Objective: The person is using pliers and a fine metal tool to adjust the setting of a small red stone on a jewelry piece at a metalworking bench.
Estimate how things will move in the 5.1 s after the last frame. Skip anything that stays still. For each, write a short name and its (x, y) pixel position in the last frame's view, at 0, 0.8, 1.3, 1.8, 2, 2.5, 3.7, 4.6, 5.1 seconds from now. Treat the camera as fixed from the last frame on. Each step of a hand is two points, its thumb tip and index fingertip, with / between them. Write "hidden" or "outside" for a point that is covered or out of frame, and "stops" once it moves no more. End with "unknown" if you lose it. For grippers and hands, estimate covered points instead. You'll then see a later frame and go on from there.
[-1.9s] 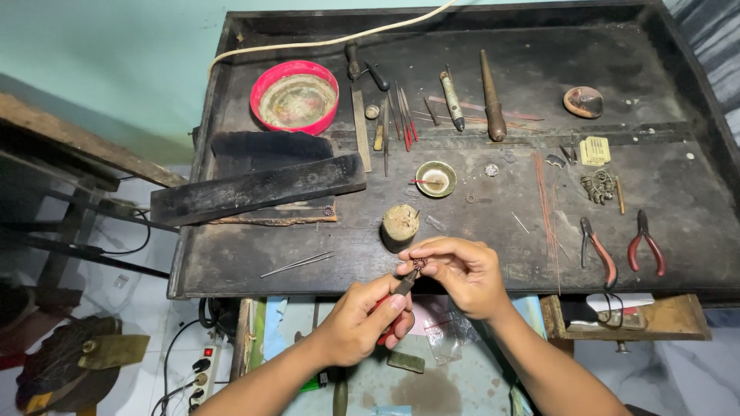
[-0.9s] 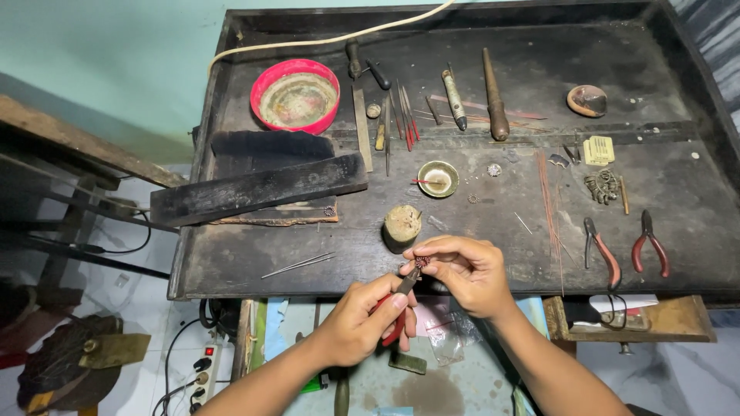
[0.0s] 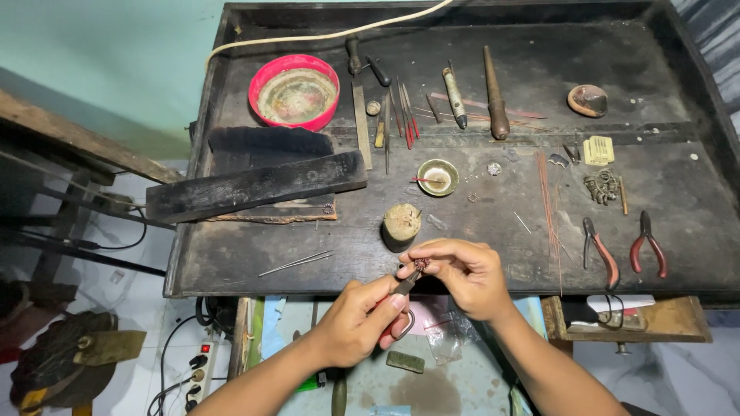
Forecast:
right hand: (426, 262)/(413, 255) (427, 261)/(417, 250) (427, 266)/(425, 256) (426, 265)/(421, 256) (427, 265)/(424, 258) (427, 265)/(432, 262) (430, 265)/(420, 254) (427, 269)/(427, 262) (427, 269)/(423, 261)

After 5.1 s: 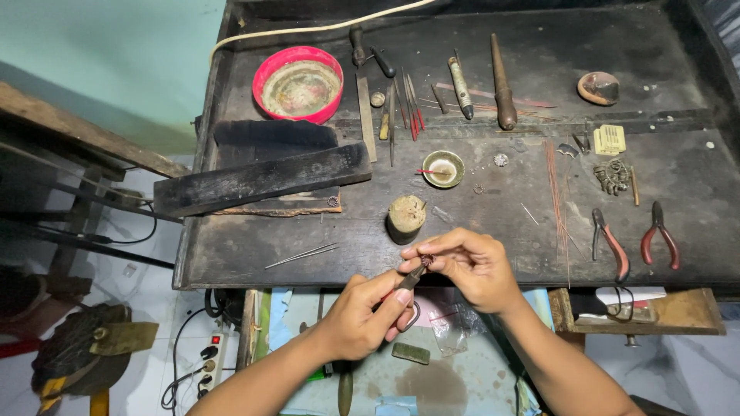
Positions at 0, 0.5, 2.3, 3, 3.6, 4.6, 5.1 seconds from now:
left hand: (408, 292)/(401, 313) (407, 293)/(401, 313) (395, 286)/(403, 299) (408, 292)/(415, 304) (406, 292)/(409, 310) (395, 283)/(398, 303) (405, 295)/(413, 308)

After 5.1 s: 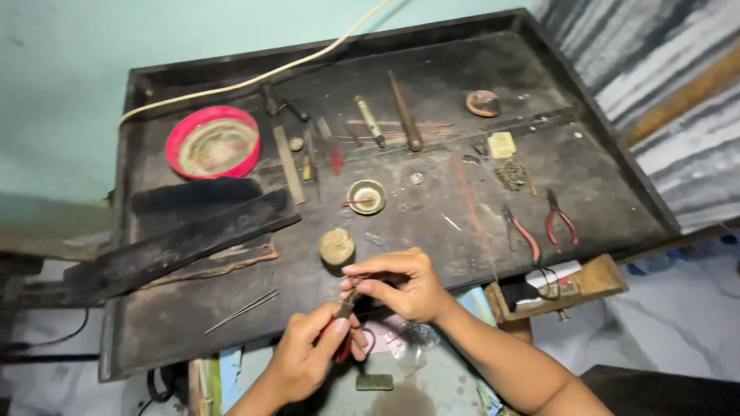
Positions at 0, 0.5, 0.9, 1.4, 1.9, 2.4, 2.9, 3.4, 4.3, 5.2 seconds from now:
red-handled pliers: (342, 319) (327, 313) (265, 281) (270, 277) (290, 282) (294, 275) (305, 273) stops
small reddish jewelry piece: (355, 284) (363, 279) (345, 287) (339, 309) (415, 210) (415, 288) (388, 290) (374, 277) (381, 280) (381, 288)
left hand: (345, 320)/(358, 331) (332, 311)/(346, 320) (249, 277)/(272, 271) (282, 265)/(288, 268) (299, 281)/(308, 288) (303, 270)/(310, 285) (315, 274)/(319, 283) stops
right hand: (355, 285)/(345, 272) (364, 285)/(354, 269) (347, 293)/(341, 280) (347, 310)/(338, 305) (417, 217)/(417, 203) (422, 297)/(417, 282) (395, 295)/(381, 280) (381, 287)/(367, 266) (383, 289)/(383, 275) (380, 298)/(382, 283)

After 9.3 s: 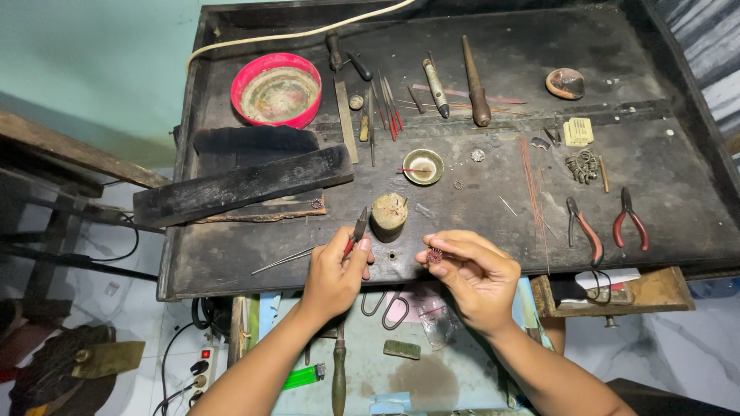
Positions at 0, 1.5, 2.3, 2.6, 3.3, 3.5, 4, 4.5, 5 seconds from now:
red-handled pliers: (356, 237) (359, 295) (360, 299) (359, 299) (353, 281) stops
small reddish jewelry piece: (434, 257) (400, 283) (400, 286) (399, 286) (398, 276) stops
left hand: (365, 243)/(373, 249) (388, 288)/(390, 283) (390, 291)/(392, 288) (388, 290)/(391, 288) (388, 277)/(384, 275) (388, 279)/(386, 276) (388, 281)/(388, 276) (389, 284)/(386, 281) (389, 285)/(385, 285)
right hand: (430, 265)/(433, 245) (401, 288)/(406, 280) (402, 289)/(406, 284) (403, 288)/(407, 283) (398, 285)/(408, 277) (398, 289)/(416, 274) (397, 288)/(415, 275) (399, 280)/(403, 278) (401, 281)/(404, 279)

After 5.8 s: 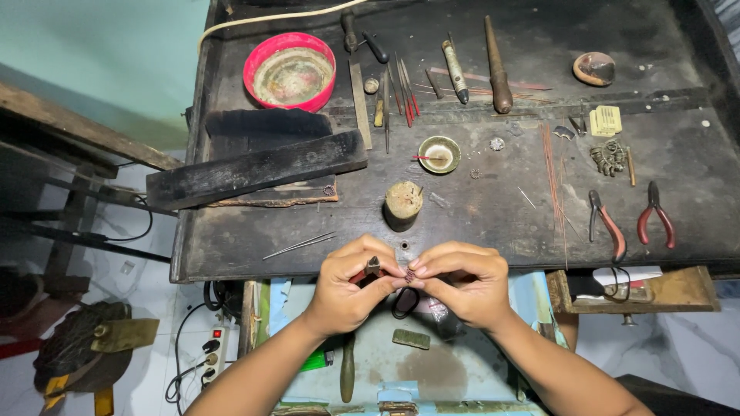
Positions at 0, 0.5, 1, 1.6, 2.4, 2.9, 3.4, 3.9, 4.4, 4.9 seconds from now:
red-handled pliers: (369, 273) (370, 271) (369, 270) (369, 269) (368, 261) (365, 260) (367, 260) (365, 261) (368, 255) (368, 255)
small reddish jewelry piece: (410, 274) (411, 273) (411, 271) (409, 272) (410, 265) (408, 264) (411, 259) (446, 220) (435, 222) (433, 221)
left hand: (406, 279)/(401, 275) (406, 278)/(402, 274) (406, 275)/(402, 271) (406, 276)/(401, 274) (405, 268)/(401, 261) (403, 268)/(399, 257) (395, 260)/(399, 249) (378, 266)/(381, 252) (417, 293)/(417, 285) (418, 299)/(404, 297)
right hand: (410, 280)/(419, 277) (410, 278)/(419, 275) (411, 276)/(420, 273) (409, 276)/(418, 273) (416, 271)/(439, 261) (411, 274)/(426, 257) (413, 267)/(421, 251) (441, 229)/(450, 215) (430, 228)/(444, 213) (430, 228)/(441, 222)

